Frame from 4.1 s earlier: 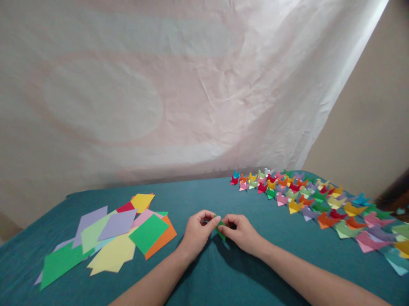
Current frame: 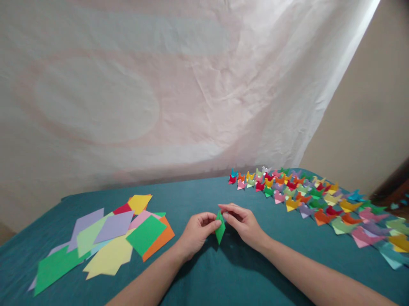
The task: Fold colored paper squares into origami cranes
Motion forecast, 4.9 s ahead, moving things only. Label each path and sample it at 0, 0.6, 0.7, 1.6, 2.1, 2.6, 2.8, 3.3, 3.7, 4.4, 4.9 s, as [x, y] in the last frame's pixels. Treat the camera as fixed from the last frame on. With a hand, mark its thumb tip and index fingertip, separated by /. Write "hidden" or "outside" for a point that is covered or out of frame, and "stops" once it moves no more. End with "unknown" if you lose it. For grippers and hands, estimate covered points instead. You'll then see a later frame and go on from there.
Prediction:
partly folded green paper crane: [220, 227] [220, 228] [219, 228] [220, 230] [220, 233] [224, 245] [225, 247] [225, 250] stops
left hand: [223, 223]/[221, 224] [223, 223]/[221, 225] [222, 223]/[221, 225] [223, 223]/[221, 226] [225, 226]/[223, 228] [231, 233]/[229, 234] [231, 236]/[230, 235] [232, 239]/[230, 235] [232, 241]/[230, 236] [231, 240]/[229, 236] [230, 238]/[229, 234]
right hand: [225, 216]/[218, 209] [224, 217]/[217, 212] [223, 218]/[218, 213] [224, 219]/[219, 217] [223, 220]/[222, 218] [229, 229]/[229, 228] [231, 233]/[231, 232] [233, 237]/[230, 238] stops

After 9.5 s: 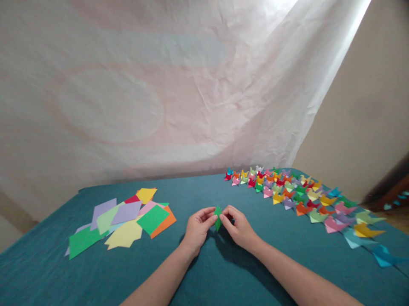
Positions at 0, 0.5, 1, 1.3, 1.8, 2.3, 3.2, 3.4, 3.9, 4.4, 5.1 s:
left hand: [218, 217]/[215, 209] [215, 221]/[214, 211] [211, 228]/[223, 225] [212, 228]/[223, 225] [220, 230]/[223, 229] [218, 237]/[224, 233] [208, 234]/[222, 223] [208, 234]/[222, 223] [209, 233]/[220, 222] [210, 230]/[220, 222] [214, 233]/[220, 223]
right hand: [222, 216]/[223, 221] [223, 217]/[224, 216] [222, 223]/[221, 220] [223, 223]/[221, 220] [223, 221]/[221, 220] [223, 221]/[221, 219] [222, 225]/[220, 220] [221, 229]/[220, 220] [221, 232]/[222, 220] [227, 226]/[224, 221] [225, 226]/[221, 230]

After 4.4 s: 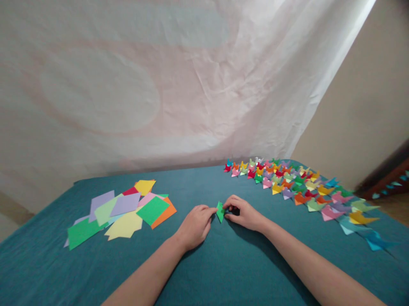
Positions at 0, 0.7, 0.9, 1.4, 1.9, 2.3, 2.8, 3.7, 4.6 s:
left hand: [210, 220]/[220, 212] [215, 223]/[221, 213] [218, 224]/[219, 221] [217, 218]/[217, 219] [217, 217]/[216, 217] [217, 216]/[215, 217] [217, 216]/[214, 215] [224, 232]/[224, 218] [225, 233]/[224, 218]
right hand: [228, 216]/[224, 211] [226, 216]/[221, 219] [225, 219]/[219, 222] [223, 218]/[222, 220] [223, 215]/[224, 219] [224, 215]/[224, 217] [223, 215]/[224, 217] [224, 213]/[224, 213] [222, 215]/[218, 215]

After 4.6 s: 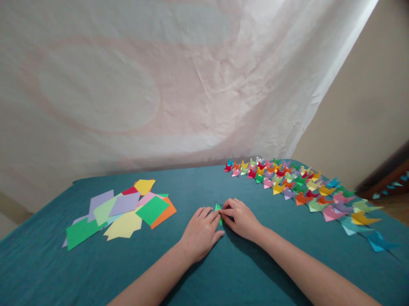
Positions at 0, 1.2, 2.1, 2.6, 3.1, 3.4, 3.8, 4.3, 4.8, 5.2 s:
left hand: [225, 233]/[224, 218] [219, 228]/[221, 216] [220, 227]/[221, 219] [220, 226]/[221, 219] [223, 229]/[224, 219] [223, 230]/[224, 219] [225, 230]/[226, 217] [222, 228]/[224, 216] [218, 223]/[221, 210] [220, 227]/[223, 210]
right hand: [223, 215]/[218, 215] [225, 218]/[219, 215] [231, 222]/[221, 219] [229, 223]/[218, 219] [229, 222]/[217, 218] [232, 221]/[217, 217] [233, 218]/[220, 214] [229, 218]/[220, 213] [226, 219]/[225, 215] [225, 217]/[226, 221]

